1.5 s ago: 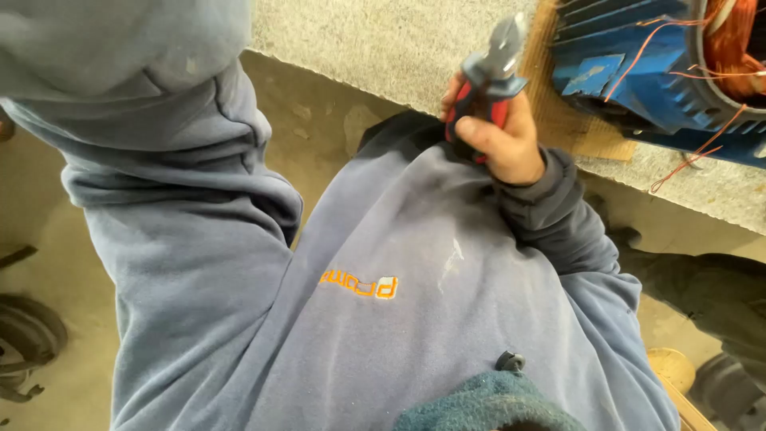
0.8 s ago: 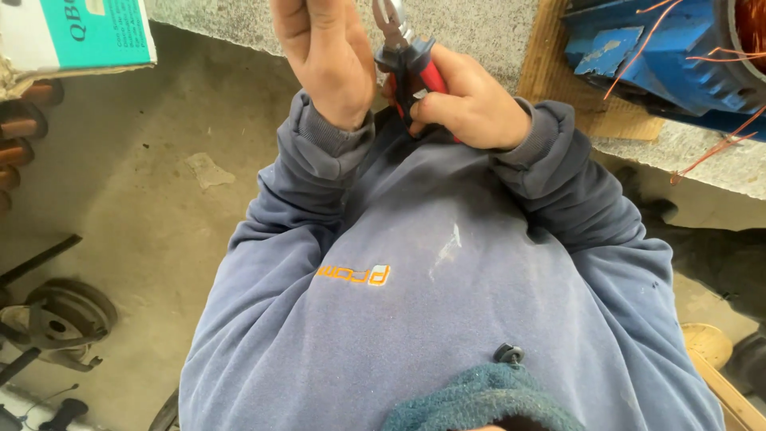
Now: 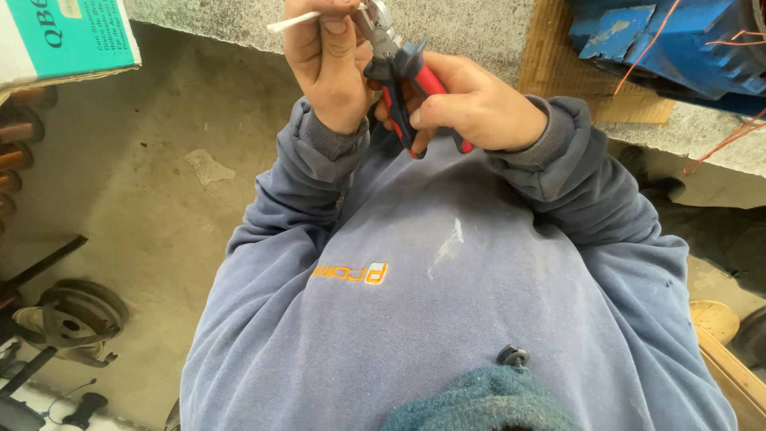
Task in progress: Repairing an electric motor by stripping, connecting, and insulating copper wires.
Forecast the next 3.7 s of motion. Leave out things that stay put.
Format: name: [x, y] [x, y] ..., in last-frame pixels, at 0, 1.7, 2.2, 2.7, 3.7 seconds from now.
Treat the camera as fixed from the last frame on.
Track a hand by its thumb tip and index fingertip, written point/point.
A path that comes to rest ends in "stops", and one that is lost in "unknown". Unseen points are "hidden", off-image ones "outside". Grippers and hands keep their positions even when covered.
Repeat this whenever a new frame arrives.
red and black diagonal cutters: [401, 69] [432, 35] hidden hidden [501, 28]
short white insulating sleeve: [299, 20] hidden [402, 47] [446, 97] [534, 198]
left hand: [336, 17]/[344, 15] [341, 33]/[343, 27] [350, 21]/[360, 28] [330, 67]/[340, 58] [514, 195]/[506, 180]
right hand: [419, 116]/[385, 90] [424, 69]/[442, 27] [438, 35]/[431, 43] unknown

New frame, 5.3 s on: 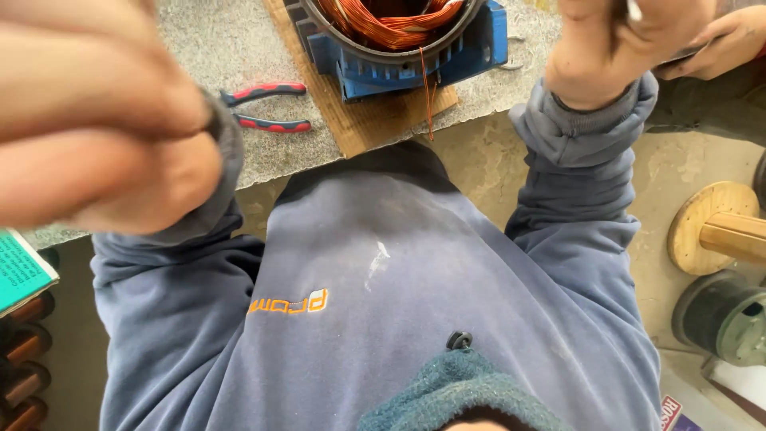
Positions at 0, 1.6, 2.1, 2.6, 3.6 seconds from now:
short white insulating sleeve: [633, 10] [444, 80] [387, 23] [453, 31] [498, 80]
left hand: [139, 52]/[192, 77] outside unknown
right hand: [706, 5]/[684, 15] [429, 66]/[422, 44] outside outside [475, 54]/[493, 50]

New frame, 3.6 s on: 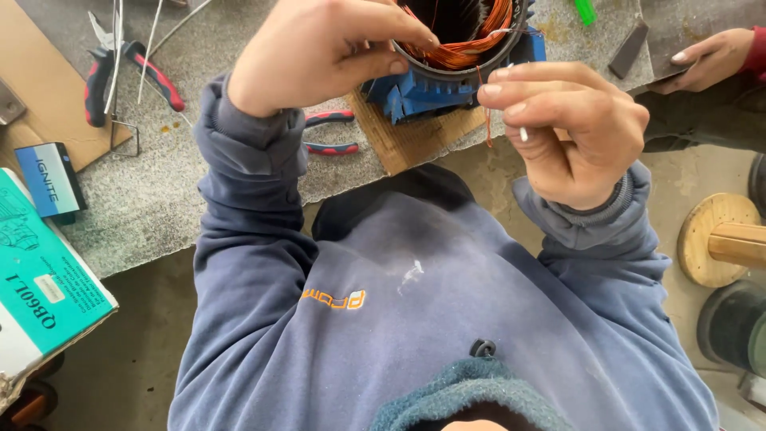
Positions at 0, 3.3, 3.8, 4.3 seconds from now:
short white insulating sleeve: [522, 129] [594, 87] [559, 80] [570, 79]
twisted copper lead wire: [413, 17] [504, 59] [495, 59] [486, 60]
left hand: [402, 62]/[421, 33] [466, 78]/[485, 62] unknown
right hand: [501, 109]/[517, 106] [552, 78]/[530, 56] [541, 81]/[526, 64] [553, 89]/[542, 61]

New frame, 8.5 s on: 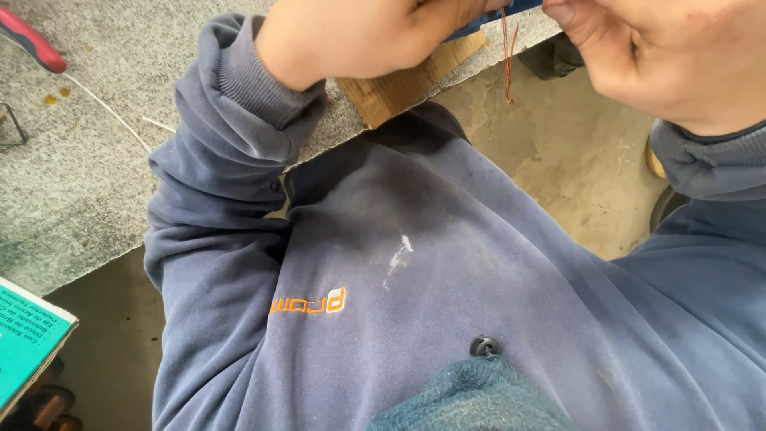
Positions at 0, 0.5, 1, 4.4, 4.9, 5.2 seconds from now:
short white insulating sleeve: hidden hidden hidden hidden [547, 30] [544, 9]
twisted copper lead wire: hidden hidden hidden hidden [470, 7] outside
right hand: [580, 20]/[568, 1] [567, 16]/outside [574, 15]/[587, 10] unknown

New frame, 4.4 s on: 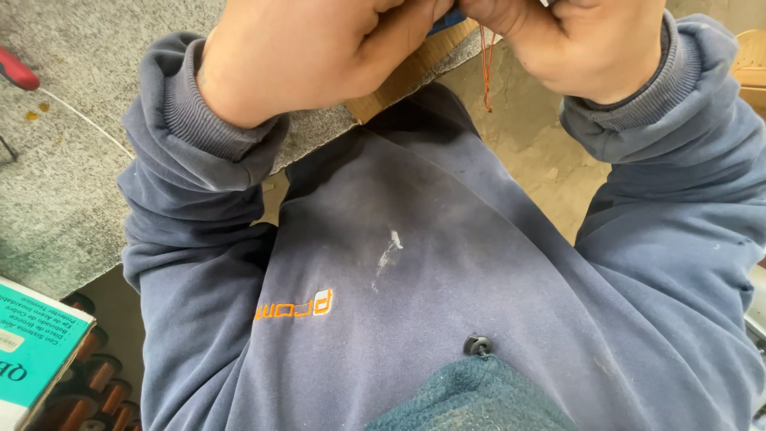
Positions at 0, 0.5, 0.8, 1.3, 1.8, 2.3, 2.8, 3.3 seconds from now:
left hand: [407, 13]/[414, 14] outside outside outside outside outside outside outside

